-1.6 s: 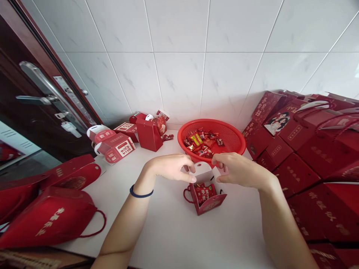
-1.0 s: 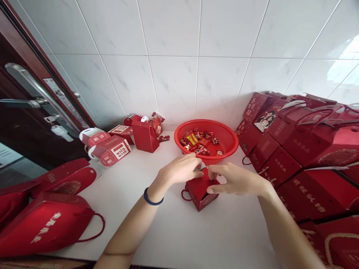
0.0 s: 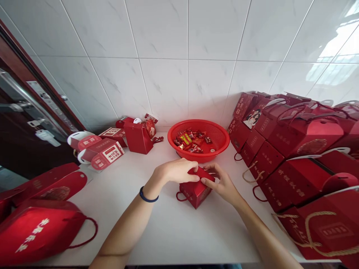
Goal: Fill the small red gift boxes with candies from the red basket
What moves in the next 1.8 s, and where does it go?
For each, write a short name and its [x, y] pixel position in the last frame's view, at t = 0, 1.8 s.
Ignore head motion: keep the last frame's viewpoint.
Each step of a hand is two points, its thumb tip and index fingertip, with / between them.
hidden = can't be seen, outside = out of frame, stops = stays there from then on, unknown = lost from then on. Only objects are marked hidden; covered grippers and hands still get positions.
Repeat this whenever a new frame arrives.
small red gift box with red cord handle: [196, 188] [206, 186]
left hand: [200, 177]/[192, 176] [203, 172]/[206, 157]

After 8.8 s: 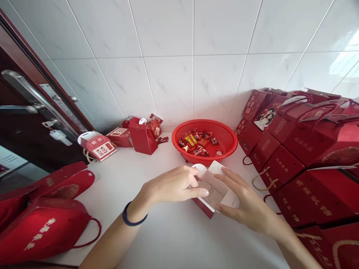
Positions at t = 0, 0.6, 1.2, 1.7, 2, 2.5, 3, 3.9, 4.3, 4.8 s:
red gift box with white interior and printed front: [213, 192] [209, 186] stops
left hand: [206, 195]/[194, 203] [196, 193]/[204, 181] [192, 159]/[195, 155] [196, 158]/[200, 154] [202, 149]/[204, 148] [212, 142]/[210, 138] [205, 145]/[205, 143] [212, 146]/[205, 147] [201, 142]/[211, 140] [201, 136]/[209, 129]
right hand: [216, 204]/[211, 176] [221, 177]/[220, 169] [213, 133]/[214, 136] [213, 136]/[213, 137] [213, 136]/[213, 136] [211, 141]/[207, 133] [216, 137]/[213, 129] [209, 140]/[208, 140] [210, 135]/[210, 138] [211, 141]/[211, 135]

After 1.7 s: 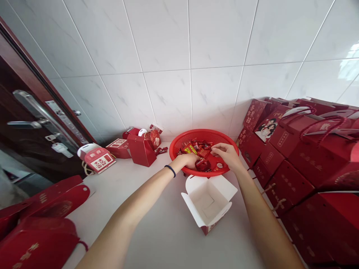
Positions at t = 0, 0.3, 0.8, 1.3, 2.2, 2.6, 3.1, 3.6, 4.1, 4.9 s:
red candy packet with black and white print: [203, 154] [202, 154] [203, 148] [202, 151] [204, 153] [205, 152] [208, 151] [208, 150] [210, 150] [210, 152]
left hand: [195, 171]/[200, 166] [201, 162]/[203, 160] [211, 155]/[209, 151] [204, 157]/[204, 155] [211, 159]/[204, 159] [200, 155]/[211, 152] [200, 148]/[208, 140] [209, 147]/[207, 147] [207, 149]/[205, 147] [212, 155]/[210, 155]
right hand: [211, 149]/[211, 149] [212, 148]/[211, 148] [209, 154]/[206, 145] [215, 149]/[213, 141] [208, 153]/[207, 152] [208, 148]/[209, 150] [210, 154]/[210, 147] [208, 154]/[209, 147] [209, 152]/[213, 150] [210, 151]/[212, 148]

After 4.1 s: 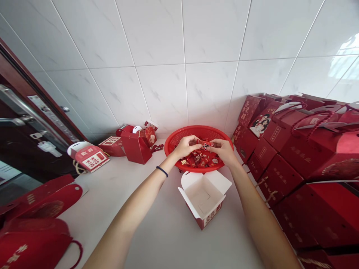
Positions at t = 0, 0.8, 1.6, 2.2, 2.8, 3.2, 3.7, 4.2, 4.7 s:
red candy packet with black and white print: [205, 146] [205, 148] [206, 144] [204, 145] [214, 144] stops
left hand: [203, 145]/[201, 144] [207, 152]/[205, 151] [207, 148]/[206, 147] [207, 152]/[206, 152] [192, 147]/[190, 145] [188, 147]/[187, 147] [184, 152]/[189, 148] unknown
right hand: [204, 148]/[208, 146] [206, 147]/[207, 144] [207, 144]/[207, 141] [204, 141]/[202, 141] [213, 135]/[213, 138] [215, 136]/[213, 136] [215, 139]/[215, 137] stops

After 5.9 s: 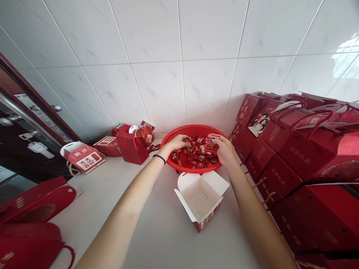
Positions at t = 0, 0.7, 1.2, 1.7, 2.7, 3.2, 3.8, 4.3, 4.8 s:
small white and red candy: [187, 140] [190, 138] [204, 135] [211, 137] stops
left hand: [190, 146]/[193, 142] [193, 135]/[195, 135] [208, 133]/[211, 131] [202, 142]/[207, 145] [183, 149]/[184, 148] [179, 165]/[182, 161] [176, 167]/[179, 163] [181, 163]/[184, 158] [187, 152]/[192, 148]

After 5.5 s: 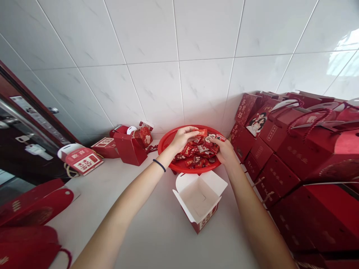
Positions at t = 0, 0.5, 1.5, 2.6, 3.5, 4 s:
red candy packet with black and white print: [217, 141] [218, 141] [218, 141] [218, 141] [216, 139] [201, 169]
orange-red wrapped candy: [202, 133] [209, 137] [209, 137] [209, 137] [202, 143] [203, 214]
left hand: [201, 133]/[199, 132] [204, 134]/[206, 140] [192, 163]/[193, 162] [201, 167]/[202, 167] [200, 152]/[199, 142] [182, 185]/[184, 181]
right hand: [208, 139]/[210, 135] [209, 137]/[213, 135] [209, 138]/[213, 135] [209, 138]/[213, 135] [206, 143]/[208, 138] [198, 182]/[191, 177]

